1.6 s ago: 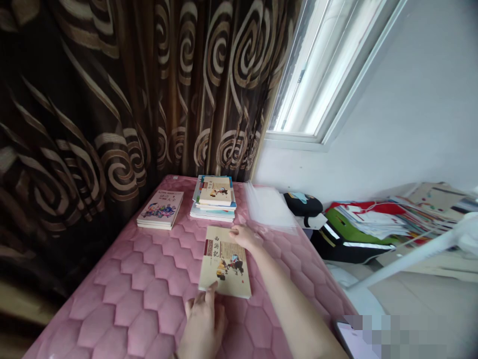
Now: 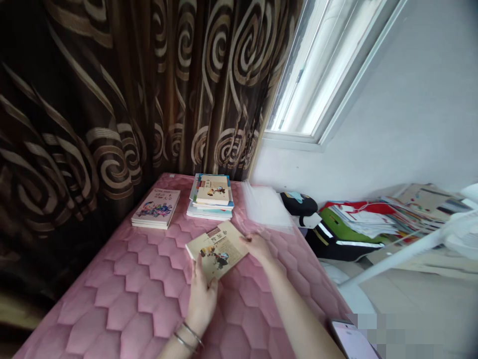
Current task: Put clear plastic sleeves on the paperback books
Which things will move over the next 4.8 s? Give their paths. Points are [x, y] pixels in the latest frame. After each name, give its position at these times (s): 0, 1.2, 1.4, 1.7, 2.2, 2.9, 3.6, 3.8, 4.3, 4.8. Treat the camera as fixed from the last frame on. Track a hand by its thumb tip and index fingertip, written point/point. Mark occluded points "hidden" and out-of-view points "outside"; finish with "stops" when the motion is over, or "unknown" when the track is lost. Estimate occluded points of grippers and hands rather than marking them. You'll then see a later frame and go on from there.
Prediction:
left hand: [211, 279]/[198, 254] [206, 264]/[209, 254] [216, 268]/[224, 266] [213, 267]/[218, 265] [192, 265]/[196, 260] [214, 267]/[217, 267] [195, 266]/[196, 260] stops
right hand: [242, 238]/[243, 244] [255, 256]/[253, 258] [237, 266]/[237, 264] [229, 268]/[231, 268] [254, 270]/[249, 263] [234, 269]/[239, 264] [250, 270]/[250, 262] [254, 271]/[250, 262] [256, 271]/[249, 260] [253, 261]/[249, 259]

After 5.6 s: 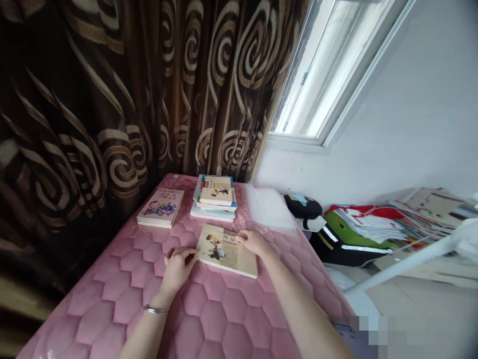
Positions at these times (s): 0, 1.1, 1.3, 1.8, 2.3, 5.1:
left hand: [194, 258]/[198, 253] [201, 260]/[211, 255] [202, 266]/[212, 265] [212, 282]/[214, 280] [200, 278]/[202, 274] [194, 233]/[197, 225]
right hand: [238, 237]/[238, 237] [242, 259]/[240, 262] [243, 260]/[241, 261] [219, 286]/[223, 282] [245, 288]/[243, 283] [254, 257]/[251, 254]

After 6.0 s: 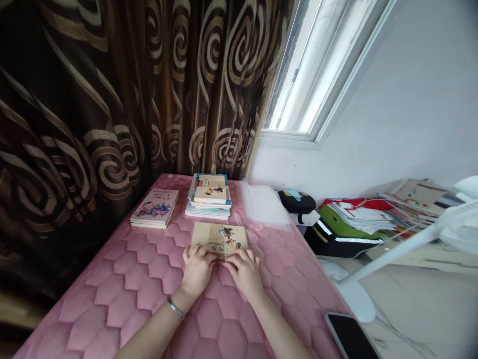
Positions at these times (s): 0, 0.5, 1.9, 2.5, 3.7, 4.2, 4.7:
left hand: [212, 261]/[216, 262] [191, 258]/[197, 257] [192, 259]/[196, 253] [191, 257]/[198, 256] [189, 258]/[196, 249] [185, 257]/[191, 245] [201, 256]/[205, 258]
right hand: [227, 262]/[226, 262] [248, 263]/[243, 261] [247, 265]/[247, 259] [248, 264]/[245, 259] [240, 247]/[235, 243] [227, 234]/[231, 235] [236, 251]/[242, 262]

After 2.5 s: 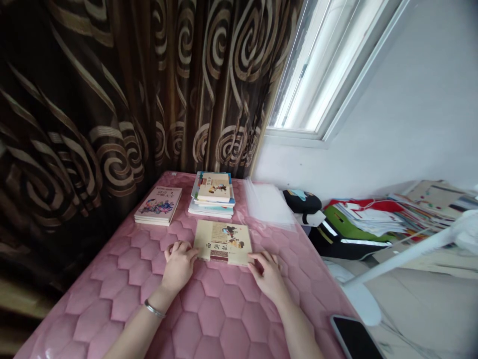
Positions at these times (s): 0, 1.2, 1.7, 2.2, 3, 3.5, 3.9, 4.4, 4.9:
left hand: [194, 254]/[200, 253] [191, 255]/[199, 247] [187, 254]/[194, 242] [204, 253]/[208, 255] [229, 276]/[232, 263] [223, 256]/[227, 265] [228, 279]/[230, 259] [218, 253]/[222, 263] [209, 254]/[211, 246]
right hand: [251, 263]/[248, 257] [243, 245]/[238, 241] [230, 232]/[233, 233] [239, 249]/[244, 261] [243, 250]/[243, 260] [251, 242]/[243, 253] [251, 241]/[243, 251] [253, 242]/[245, 250] [243, 249]/[242, 252]

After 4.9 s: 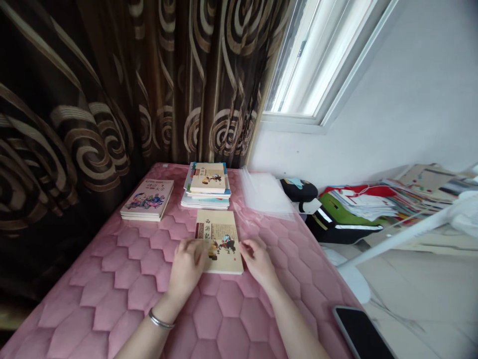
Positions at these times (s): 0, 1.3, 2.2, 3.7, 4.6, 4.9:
left hand: [203, 251]/[204, 241] [199, 244]/[202, 236] [200, 250]/[207, 242] [202, 249]/[208, 241] [199, 239]/[196, 227] [199, 240]/[192, 225]
right hand: [239, 243]/[238, 246] [234, 249]/[236, 230] [235, 252]/[238, 229] [238, 253]/[244, 229] [240, 240]/[243, 226] [242, 240]/[242, 226]

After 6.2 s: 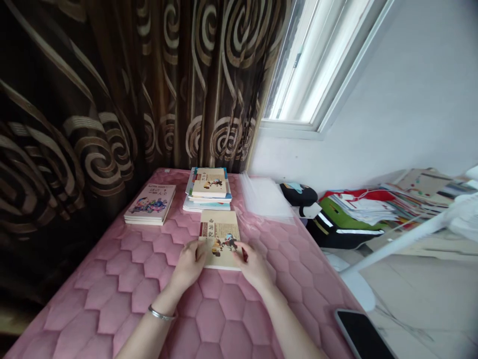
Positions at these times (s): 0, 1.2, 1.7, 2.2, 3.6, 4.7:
cream illustrated paperback book: [220, 238] [226, 240] [223, 238] [227, 254] [185, 225] [150, 200]
left hand: [204, 252]/[203, 242] [207, 252]/[210, 240] [201, 249]/[202, 242] [199, 250]/[202, 241] [164, 225]/[165, 223] [175, 246]/[179, 244]
right hand: [237, 252]/[235, 244] [246, 244]/[241, 235] [244, 248]/[242, 242] [245, 253]/[242, 242] [201, 233]/[199, 232] [159, 202]/[160, 205]

